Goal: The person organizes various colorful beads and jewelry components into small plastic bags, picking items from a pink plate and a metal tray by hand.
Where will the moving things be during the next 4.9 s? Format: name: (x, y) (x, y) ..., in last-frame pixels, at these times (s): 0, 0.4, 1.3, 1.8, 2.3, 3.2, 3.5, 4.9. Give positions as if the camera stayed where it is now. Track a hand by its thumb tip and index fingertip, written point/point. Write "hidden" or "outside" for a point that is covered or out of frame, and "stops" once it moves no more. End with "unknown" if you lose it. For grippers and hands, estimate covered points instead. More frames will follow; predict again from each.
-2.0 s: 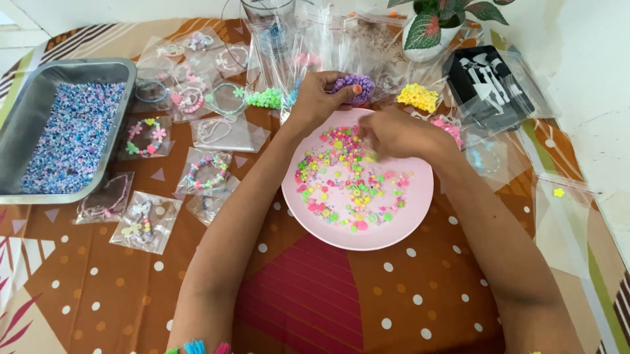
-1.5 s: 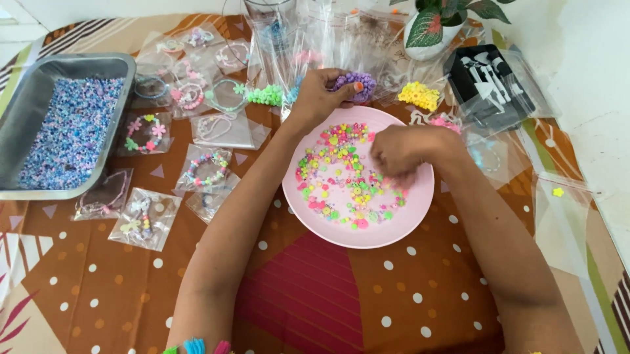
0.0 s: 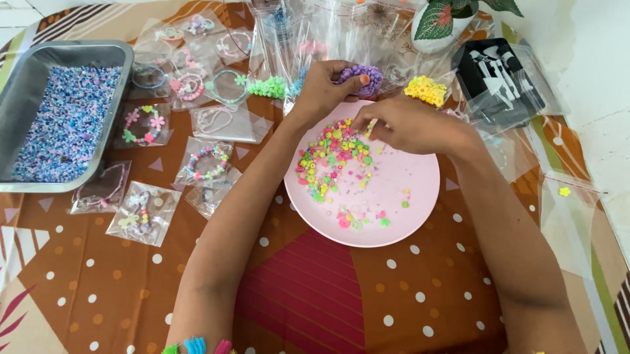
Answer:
clear bag of purple beads: (362, 79) (363, 80) (321, 40) (268, 85) (274, 107) stops
clear bag of hot pink beads: (457, 116) (457, 116) (457, 116) (457, 116) (457, 116) (457, 116) (457, 116) (431, 83)
clear bag of red beads: hidden hidden (354, 91) (354, 91) (354, 91) (381, 84) (385, 84) (387, 83)
left hand: (369, 78)/(367, 79) (368, 79)/(367, 75) (323, 41)/(320, 33) (269, 77)/(267, 77) (255, 88)/(259, 87) (294, 51)/(304, 33) (293, 43)/(296, 17) (399, 113)/(411, 56)
right hand: (373, 135)/(353, 135) (384, 132)/(379, 149) (386, 121)/(376, 134) (377, 116)/(366, 126) (423, 69)/(408, 69) (394, 77)/(381, 69) (398, 84)/(388, 73) (450, 46)/(438, 46)

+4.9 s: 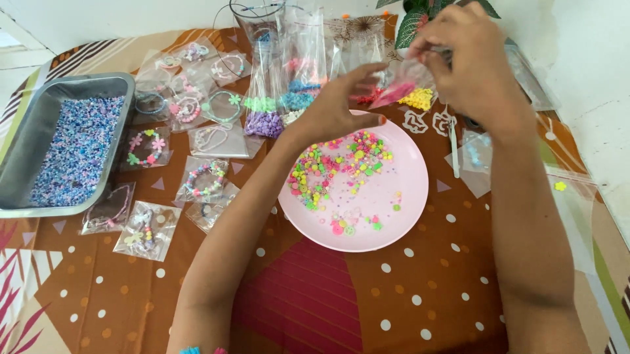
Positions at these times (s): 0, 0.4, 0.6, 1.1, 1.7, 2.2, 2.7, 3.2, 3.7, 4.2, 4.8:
clear bag of hot pink beads: (396, 90) (348, 68) (335, 71) (339, 87) stops
left hand: (382, 119)/(388, 65) (338, 70)/(347, 60) (334, 73)/(333, 56) (342, 87)/(341, 72) (342, 90)/(342, 76) stops
right hand: (422, 53)/(411, 54) (401, 58)/(394, 54) (349, 126)/(341, 133) (346, 160)/(336, 169) (360, 152)/(355, 163) (355, 149)/(359, 151) (362, 159)/(359, 171) (349, 174)/(350, 174) (342, 178)/(342, 177) (338, 177)/(335, 177) (328, 175)/(328, 174)

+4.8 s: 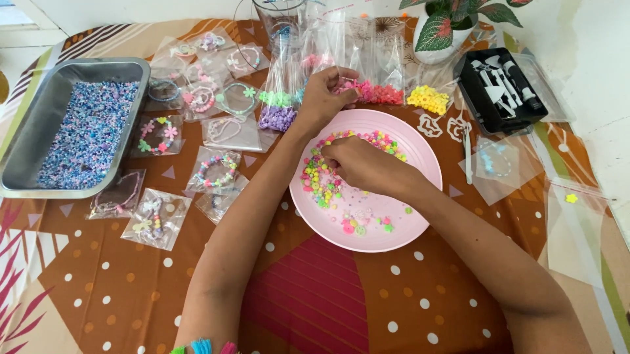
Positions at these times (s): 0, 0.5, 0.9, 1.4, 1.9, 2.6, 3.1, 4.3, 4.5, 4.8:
clear bag of hot pink beads: (355, 89) (356, 89) (357, 89) (378, 93) (385, 99) (364, 86) (359, 73) (290, 17) (294, 16) (304, 21)
left hand: (356, 93)/(356, 75) (357, 93)/(356, 76) (358, 94)/(359, 74) (377, 105)/(380, 84) (383, 112)/(393, 91) (364, 83)/(366, 70) (356, 74)/(358, 60) (280, 13)/(278, 4) (285, 11)/(284, 3) (295, 19)/(294, 11)
right hand: (340, 173)/(340, 172) (337, 166)/(334, 166) (358, 139)/(355, 140) (425, 60)/(418, 62) (424, 72)/(403, 66) (348, 169)/(338, 179) (346, 166)/(336, 172) (403, 77)/(401, 76) (399, 61)/(395, 64) (393, 67)/(385, 65)

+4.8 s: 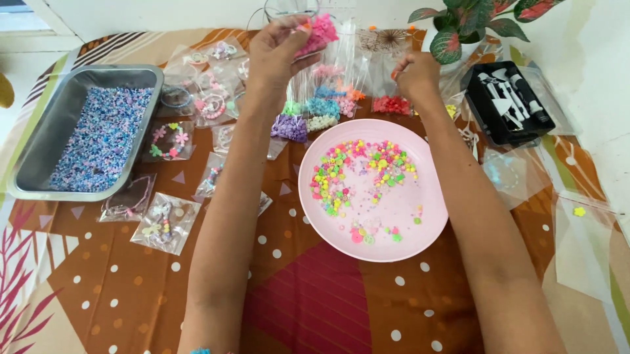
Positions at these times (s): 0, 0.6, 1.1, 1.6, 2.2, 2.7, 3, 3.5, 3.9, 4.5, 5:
clear bag of hot pink beads: (317, 34) (367, 89) (370, 79) (374, 95) (377, 102) (354, 76) (346, 60) (342, 53) (340, 50) (343, 50) (355, 64)
clear bag of red beads: (391, 102) (392, 82) (415, 76) (408, 90) (420, 98) (421, 82) (397, 108) (381, 109) stops
left hand: (308, 32)/(308, 24) (364, 78)/(368, 76) (366, 64)/(375, 63) (373, 83)/(381, 79) (375, 89)/(387, 86) (352, 66)/(360, 61) (341, 44)/(344, 49) (336, 49)/(337, 40) (334, 47)/(335, 35) (337, 48)/(335, 38) (354, 72)/(358, 48)
right hand: (402, 79)/(394, 76) (400, 46)/(400, 41) (422, 53)/(421, 46) outside (458, 6)/(447, 14) (435, 48)/(427, 46) (404, 78)/(395, 79) (400, 76)/(391, 57) (366, 176)/(360, 181) (367, 179)/(361, 183) (376, 135)/(368, 141)

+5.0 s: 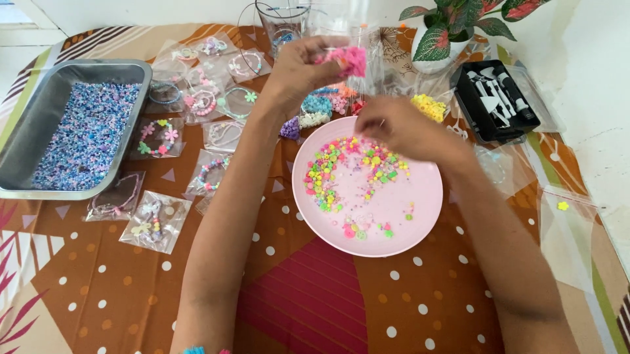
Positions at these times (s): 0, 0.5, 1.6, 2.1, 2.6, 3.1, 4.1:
clear bag of hot pink beads: (345, 61) (371, 100) (366, 98) stops
left hand: (345, 69)/(349, 45) (372, 111)/(385, 84) (363, 101)/(365, 80) stops
right hand: (367, 132)/(359, 137) (450, 41)/(449, 41) (368, 152)/(357, 152) (381, 145)/(370, 142) (366, 147)/(360, 145) (362, 153)/(356, 153) (365, 139)/(357, 147)

